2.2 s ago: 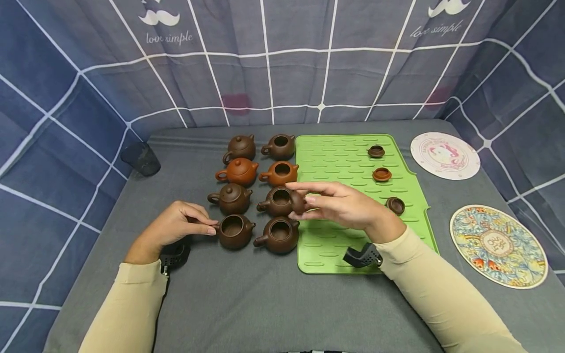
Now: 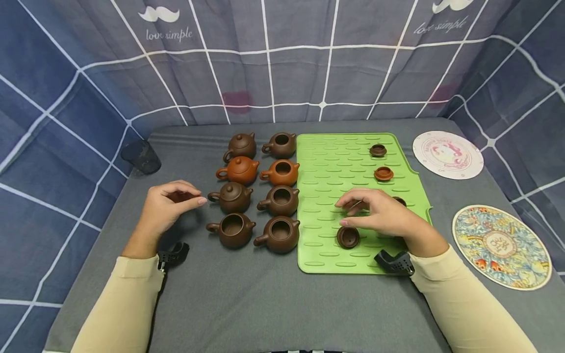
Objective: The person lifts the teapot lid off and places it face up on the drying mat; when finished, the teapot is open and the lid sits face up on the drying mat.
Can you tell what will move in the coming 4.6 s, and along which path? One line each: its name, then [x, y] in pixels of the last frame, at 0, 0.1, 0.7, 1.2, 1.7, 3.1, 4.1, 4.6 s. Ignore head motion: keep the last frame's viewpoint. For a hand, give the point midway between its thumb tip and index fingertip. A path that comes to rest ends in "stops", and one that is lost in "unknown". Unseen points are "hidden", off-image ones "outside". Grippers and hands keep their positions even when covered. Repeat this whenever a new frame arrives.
dark brown clay teapot lid: [231, 191] [231, 191] [231, 191] [231, 191] [229, 192] [248, 163] [339, 196] [336, 202]
left hand: [198, 198] [199, 191] [211, 192] stops
right hand: [338, 218] [334, 213] [259, 194] [219, 178] [220, 191] [243, 156] [335, 199] [332, 204]

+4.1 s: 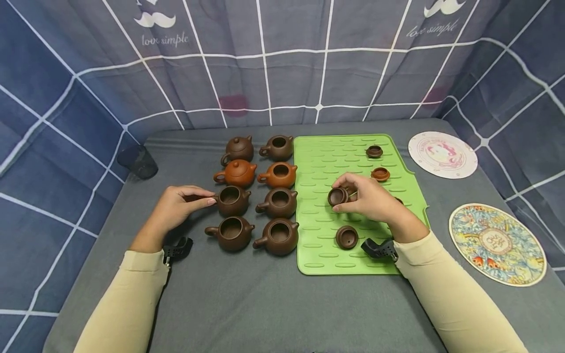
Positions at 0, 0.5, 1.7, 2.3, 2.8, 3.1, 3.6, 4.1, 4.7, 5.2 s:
orange clay teapot lid: [237, 168] [237, 168] [237, 168] [237, 168] [237, 168] [237, 168] [235, 168] [231, 166] [248, 148] [328, 129]
left hand: [209, 199] [210, 199] [210, 199] [206, 176] [214, 174] [217, 174] stops
right hand: [333, 200] [330, 205] [326, 188] [288, 174] [245, 165] [231, 164] [228, 165] [222, 162] [245, 137] [323, 130]

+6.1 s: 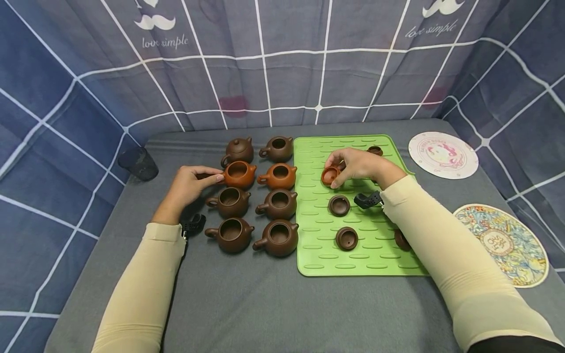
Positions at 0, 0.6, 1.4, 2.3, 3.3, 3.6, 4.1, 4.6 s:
dark brown clay teapot lid: [238, 145] [238, 145] [238, 145] [238, 145] [234, 147] [234, 146] [238, 140] [292, 125]
left hand: [219, 175] [219, 175] [214, 167] [221, 159] [219, 156] stops
right hand: [328, 178] [329, 176] [304, 154] [232, 141] [229, 143] [231, 142] [234, 135] [291, 119]

